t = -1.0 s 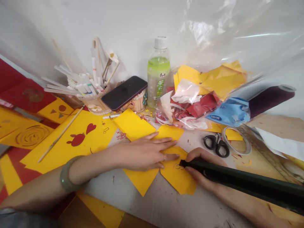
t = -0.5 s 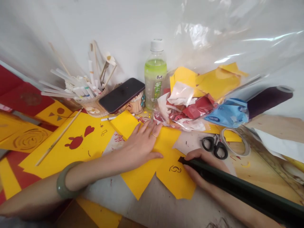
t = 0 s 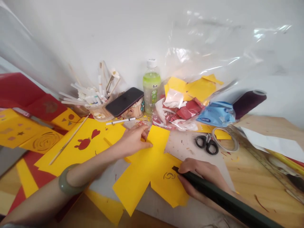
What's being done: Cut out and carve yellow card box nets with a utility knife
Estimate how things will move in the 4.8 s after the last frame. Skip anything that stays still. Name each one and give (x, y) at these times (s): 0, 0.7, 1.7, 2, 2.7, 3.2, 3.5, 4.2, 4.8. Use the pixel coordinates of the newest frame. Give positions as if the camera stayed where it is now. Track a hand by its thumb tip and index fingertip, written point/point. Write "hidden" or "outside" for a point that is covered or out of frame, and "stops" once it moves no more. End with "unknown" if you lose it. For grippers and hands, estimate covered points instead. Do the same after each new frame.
yellow card box net: (148, 160) (165, 138) (159, 140) (159, 140) stops
black utility knife: (223, 201) (249, 187) (217, 177) (210, 178) (193, 185) (192, 181) (190, 180) (183, 183) (186, 183)
left hand: (149, 143)/(151, 131) (173, 122)/(176, 125) (158, 175)/(162, 171) (159, 175)/(162, 169) (159, 176)/(162, 169) (160, 176)/(163, 168) (165, 186)/(165, 168) (168, 190)/(165, 167) (166, 190)/(164, 168)
right hand: (181, 176)/(181, 179) (188, 164)/(190, 165) (173, 162)/(172, 164) (173, 164)/(171, 166) (172, 166)/(173, 168) (172, 164)/(173, 164) (171, 164)/(172, 164) (172, 168)/(171, 174) unknown

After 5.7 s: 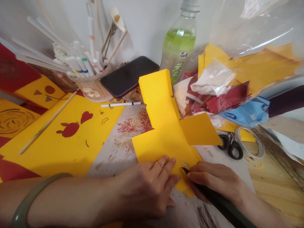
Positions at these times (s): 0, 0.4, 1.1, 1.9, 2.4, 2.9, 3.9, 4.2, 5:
yellow card box net: (169, 134) (175, 135) (178, 135) (191, 140) (192, 143) (189, 140) (184, 137) stops
black utility knife: (219, 202) (218, 203) (225, 209) (238, 216) (252, 224) outside (235, 212) (219, 213) (222, 215)
left hand: (179, 202)/(178, 172) (175, 194)/(175, 173) (174, 191)/(182, 178) (169, 187)/(177, 183) (167, 187)/(175, 185) (167, 191)/(176, 183) (172, 198)/(179, 182) stops
right hand: (193, 181)/(190, 191) (195, 187)/(189, 194) (191, 178)/(192, 186) (195, 187)/(192, 196) (196, 191)/(194, 201) (214, 187)/(224, 187) (190, 175)/(191, 177) (190, 180)/(193, 190) unknown

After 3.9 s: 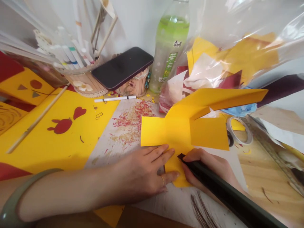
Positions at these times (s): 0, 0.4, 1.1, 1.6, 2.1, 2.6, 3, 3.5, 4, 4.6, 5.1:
black utility knife: (226, 192) (212, 194) (215, 195) (216, 196) (226, 192) (238, 187) (246, 185) (242, 195) (227, 192) (222, 196) (228, 198)
left hand: (169, 185)/(175, 170) (170, 188)/(176, 170) (170, 187)/(176, 170) (168, 189)/(175, 170) (168, 188)/(174, 169) (167, 189)/(174, 170) (168, 169)/(168, 164) (166, 170)/(169, 164) (165, 170)/(167, 165) (165, 169)/(165, 163) (164, 169)/(166, 162)
right hand: (185, 163)/(186, 165) (186, 167)/(188, 176) unknown

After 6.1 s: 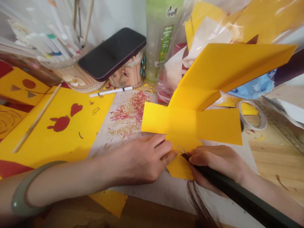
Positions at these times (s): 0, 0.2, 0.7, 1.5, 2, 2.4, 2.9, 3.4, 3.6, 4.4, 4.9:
black utility knife: (236, 190) (235, 191) (245, 192) (243, 190) (231, 193) (231, 194) (239, 193) (242, 195) (241, 195) (240, 192) (248, 194)
left hand: (166, 160)/(170, 152) (165, 159)/(170, 152) (166, 159)/(169, 152) (167, 158)/(171, 151) (169, 158)/(173, 150) (168, 157)/(173, 149) (168, 157)/(174, 149) (167, 155)/(173, 148) (165, 154)/(171, 145) (165, 152)/(168, 145) (166, 153)/(168, 146)

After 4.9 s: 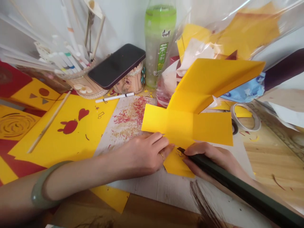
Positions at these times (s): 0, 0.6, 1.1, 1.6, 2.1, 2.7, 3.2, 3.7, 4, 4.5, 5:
yellow card box net: (181, 122) (181, 121) (181, 122) (182, 122) (191, 129) (191, 129) (191, 129) (191, 129) (191, 129) (182, 132) (180, 130)
black utility knife: (237, 187) (270, 187) (285, 186) (281, 185) (286, 188) (287, 193) (292, 194) (286, 192) (298, 192) outside outside
left hand: (165, 153)/(167, 146) (178, 158)/(171, 145) (176, 155)/(172, 150) (170, 147)/(170, 149) (180, 141)/(182, 146) unknown
right hand: (188, 158)/(187, 157) (193, 155)/(194, 152) (194, 152)/(195, 148) (190, 153)/(191, 148) (193, 154)/(194, 150) (194, 157)/(196, 155) (195, 157)/(197, 156) (193, 154)/(194, 153) (197, 154)/(200, 152) (205, 147)/(207, 143) (212, 151)/(213, 150)

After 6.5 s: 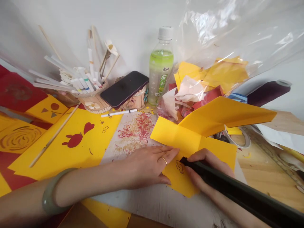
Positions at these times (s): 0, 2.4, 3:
yellow card box net: (189, 141) (171, 139) (175, 141)
black utility knife: (237, 192) (208, 196) (213, 200)
left hand: (170, 183)/(176, 150) (170, 188)/(176, 173) (164, 183)/(172, 173)
right hand: (188, 165)/(190, 166) (185, 180)/(186, 185) (188, 180)/(186, 190)

